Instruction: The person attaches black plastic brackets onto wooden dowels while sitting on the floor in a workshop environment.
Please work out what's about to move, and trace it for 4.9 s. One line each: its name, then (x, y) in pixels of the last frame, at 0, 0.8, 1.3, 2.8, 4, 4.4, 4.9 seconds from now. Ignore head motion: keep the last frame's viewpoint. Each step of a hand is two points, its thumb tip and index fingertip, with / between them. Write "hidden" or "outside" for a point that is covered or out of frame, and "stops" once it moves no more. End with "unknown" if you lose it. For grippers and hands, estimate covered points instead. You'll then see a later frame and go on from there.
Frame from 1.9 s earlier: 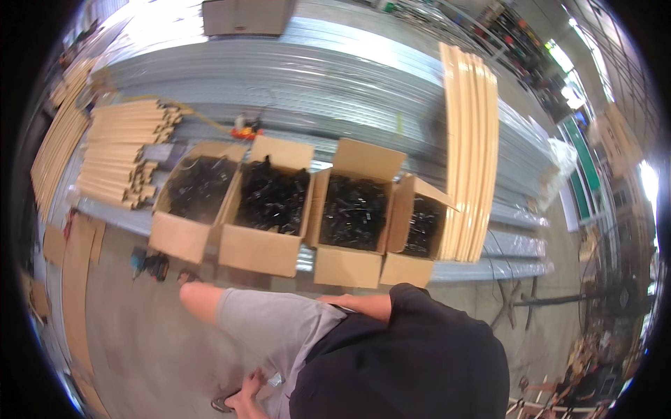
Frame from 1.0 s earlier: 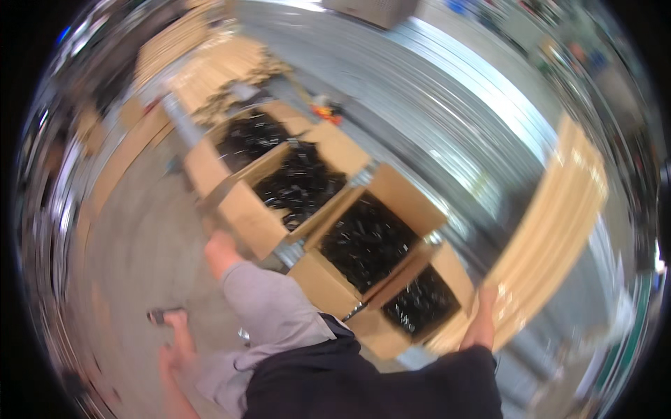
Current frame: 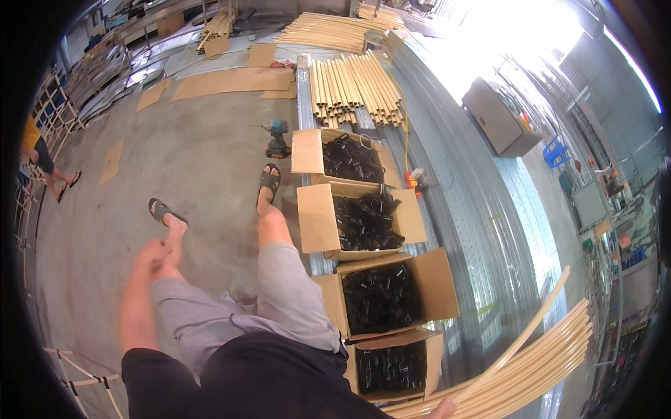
long beige dowel: (508, 353) (445, 203) (347, 69) (234, 27) (271, 128) (271, 130) (275, 88)
long beige dowel: hidden hidden hidden (280, 43) (277, 146) (274, 147) (264, 128)
left hand: (170, 250)/(163, 246) (249, 271)/(249, 270) (220, 236)/(218, 237) outside (199, 187)/(196, 193) (195, 187)/(192, 192) (223, 89)/(223, 74)
right hand: (449, 397)/(453, 400) (468, 184)/(468, 180) (338, 61)/(346, 57) (221, 63)/(222, 57) (283, 128)/(283, 124) (278, 130)/(280, 129) (247, 90)/(246, 89)

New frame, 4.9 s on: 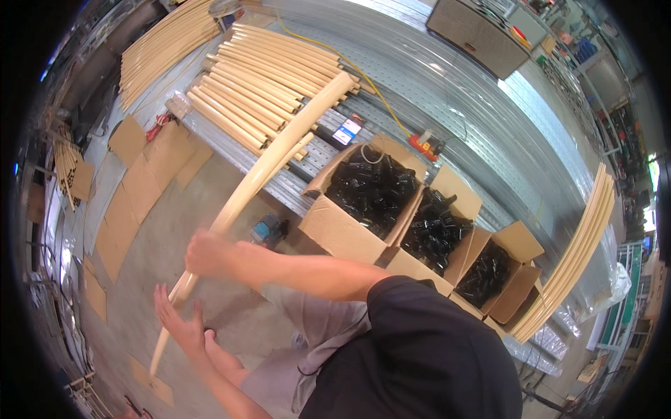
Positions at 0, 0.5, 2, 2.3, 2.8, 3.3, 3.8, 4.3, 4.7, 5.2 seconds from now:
long beige dowel: (229, 215) (274, 287) (286, 282) (306, 287) (298, 345) (290, 346) (293, 379) (300, 373) stops
black plastic bracket: hidden hidden hidden hidden hidden (327, 300) (299, 338) (308, 336) (309, 330) (310, 330)
left hand: (190, 299)/(165, 287) (277, 337)/(263, 338) (283, 338)/(278, 342) (302, 337)/(293, 336) (310, 334)/(302, 333) (304, 330)/(292, 331) (301, 350)/(284, 336) (303, 339)/(292, 329) (302, 335)/(292, 330) (299, 333)/(290, 329)
right hand: (208, 261)/(205, 260) (414, 236)/(412, 231) (457, 277)/(459, 284) (466, 269)/(464, 280) (463, 240)/(462, 244) (336, 311)/(323, 310) (309, 340)/(304, 341) (313, 343)/(318, 342) (319, 337)/(318, 327) (320, 336)/(312, 325)

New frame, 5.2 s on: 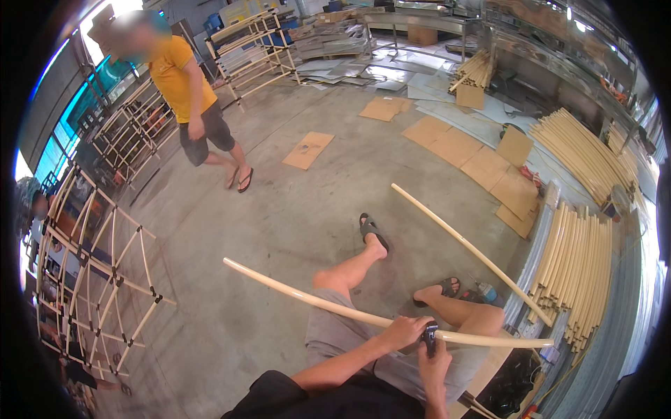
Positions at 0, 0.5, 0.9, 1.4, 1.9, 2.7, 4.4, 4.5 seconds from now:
long beige dowel: (380, 322) (376, 311) (369, 311) (409, 321) (398, 321) (381, 310) (396, 309) (401, 315)
black plastic bracket: (430, 336) (443, 330) (444, 325) (433, 326) (431, 327) (443, 328) (423, 310) (426, 320)
left hand: (428, 326)/(432, 319) (437, 320)/(442, 314) (439, 314)/(442, 311) (425, 318)/(432, 310) (421, 318)/(429, 311) (437, 315)/(442, 308) (430, 320)/(434, 312) (417, 312)/(419, 304)
right hand: (423, 345)/(433, 338) (437, 335)/(443, 328) (438, 329)/(445, 321) (429, 336)/(442, 326) (427, 337)/(440, 326) (437, 330)/(447, 325) (433, 334)/(443, 330) (423, 326)/(435, 321)

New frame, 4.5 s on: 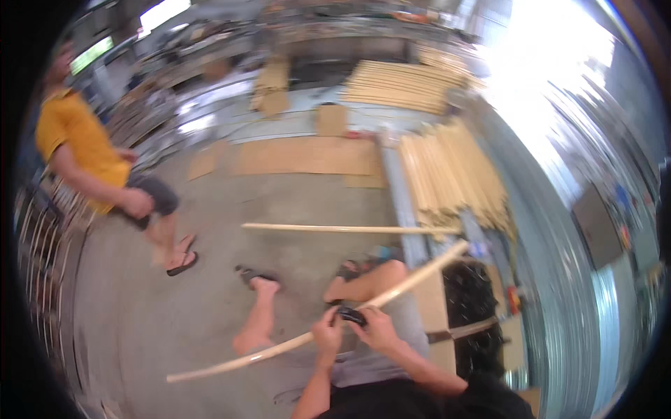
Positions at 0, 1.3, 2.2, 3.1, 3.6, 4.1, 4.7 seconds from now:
long beige dowel: (330, 327) (367, 314) (372, 305) (391, 300) (399, 302) (403, 299) (419, 290)
black plastic bracket: (351, 315) (479, 250) (478, 241) (382, 307) (388, 316) (387, 314) (390, 307)
left hand: (340, 315)/(336, 308) (358, 325)/(352, 315) (359, 319)/(352, 310) (370, 323)/(375, 290) (378, 320)/(392, 300) (378, 316)/(392, 298) (381, 310)/(394, 297)
right hand: (351, 323)/(357, 312) (476, 255)/(484, 251) (474, 250)/(481, 245) (379, 316)/(389, 308) (382, 324)/(393, 313) (528, 330)/(551, 309) unknown

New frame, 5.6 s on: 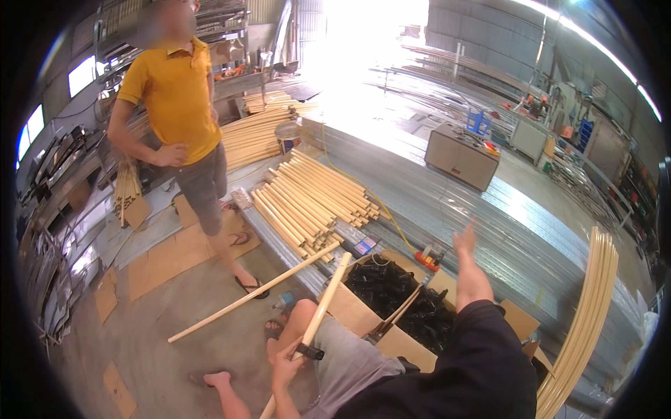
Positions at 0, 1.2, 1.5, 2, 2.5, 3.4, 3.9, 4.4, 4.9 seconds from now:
long beige dowel: (308, 337) (317, 337) (318, 341) (289, 387) (284, 394) (290, 391) (292, 384) (307, 358) (309, 354)
black plastic bracket: (309, 352) (321, 347) (322, 350) (325, 347) (323, 345) (322, 349) stops
left hand: (305, 358)/(301, 338) (317, 355)/(314, 337) (318, 355)/(314, 338) (319, 352)/(317, 335) (294, 356)/(283, 347) (259, 413)/(251, 410) (262, 415)/(246, 410) (223, 356)/(209, 346) (205, 368)/(209, 366)
right hand: (455, 233)/(476, 214) (303, 316)/(298, 309) (304, 316)/(299, 311) (306, 312)/(303, 307) (306, 328)/(305, 326) stops

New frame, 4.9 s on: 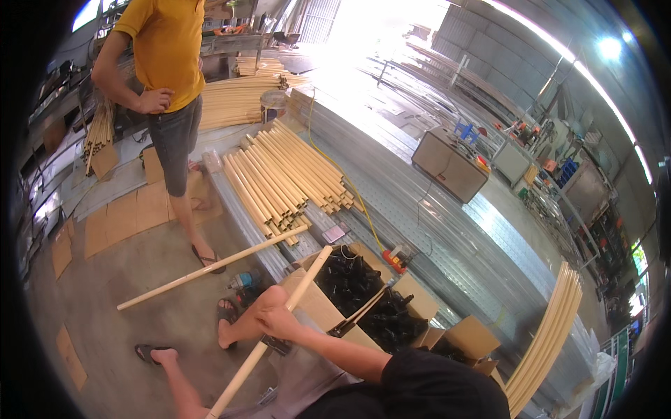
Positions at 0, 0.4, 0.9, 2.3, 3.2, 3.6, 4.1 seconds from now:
long beige dowel: (262, 347) (264, 347) (237, 382) (238, 373) (250, 372) stops
black plastic bracket: (276, 344) (278, 341) (278, 340) (274, 309) (262, 368) stops
left hand: (151, 346)/(155, 342) (211, 364)/(197, 349) (235, 397)/(225, 392) (231, 410)/(221, 402) (253, 381)/(243, 369) (257, 377)/(252, 361) (258, 381)/(259, 372)
right hand: (260, 323)/(258, 318) (263, 321)/(261, 316) (279, 336)/(283, 328) (274, 318)/(284, 309) (265, 375)/(264, 362) (269, 379)/(266, 364) (271, 381)/(269, 367)

